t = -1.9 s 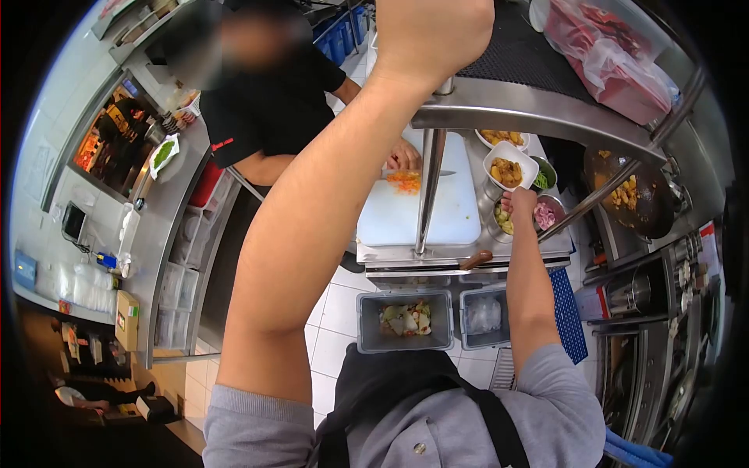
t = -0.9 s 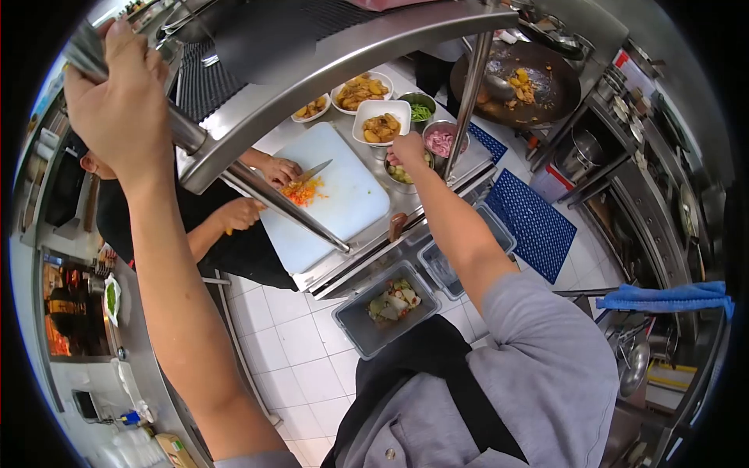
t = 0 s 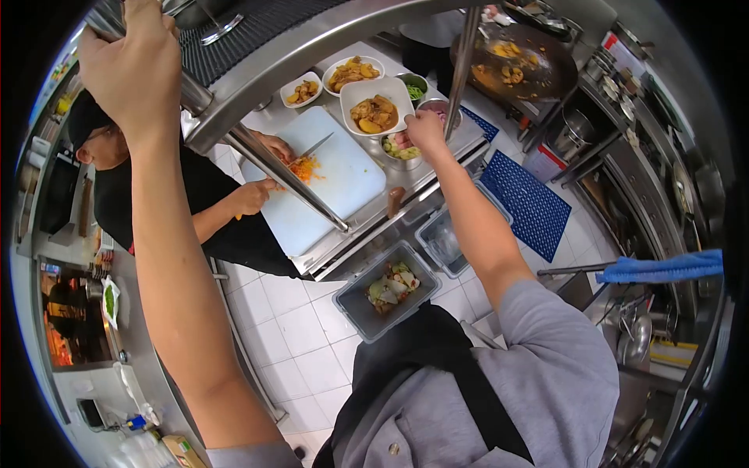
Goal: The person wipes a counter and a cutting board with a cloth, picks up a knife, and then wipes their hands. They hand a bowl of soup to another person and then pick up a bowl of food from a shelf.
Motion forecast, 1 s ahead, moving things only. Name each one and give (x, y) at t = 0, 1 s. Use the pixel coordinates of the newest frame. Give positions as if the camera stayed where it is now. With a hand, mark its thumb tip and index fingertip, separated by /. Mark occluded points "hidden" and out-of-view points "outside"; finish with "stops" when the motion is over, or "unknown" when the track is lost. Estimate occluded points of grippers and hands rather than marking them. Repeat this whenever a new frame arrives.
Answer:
white square bowl: (377, 108) (473, 365)
left hand: outside (385, 256)/(383, 221)
right hand: (407, 115)/(401, 117) (493, 389)/(486, 380)

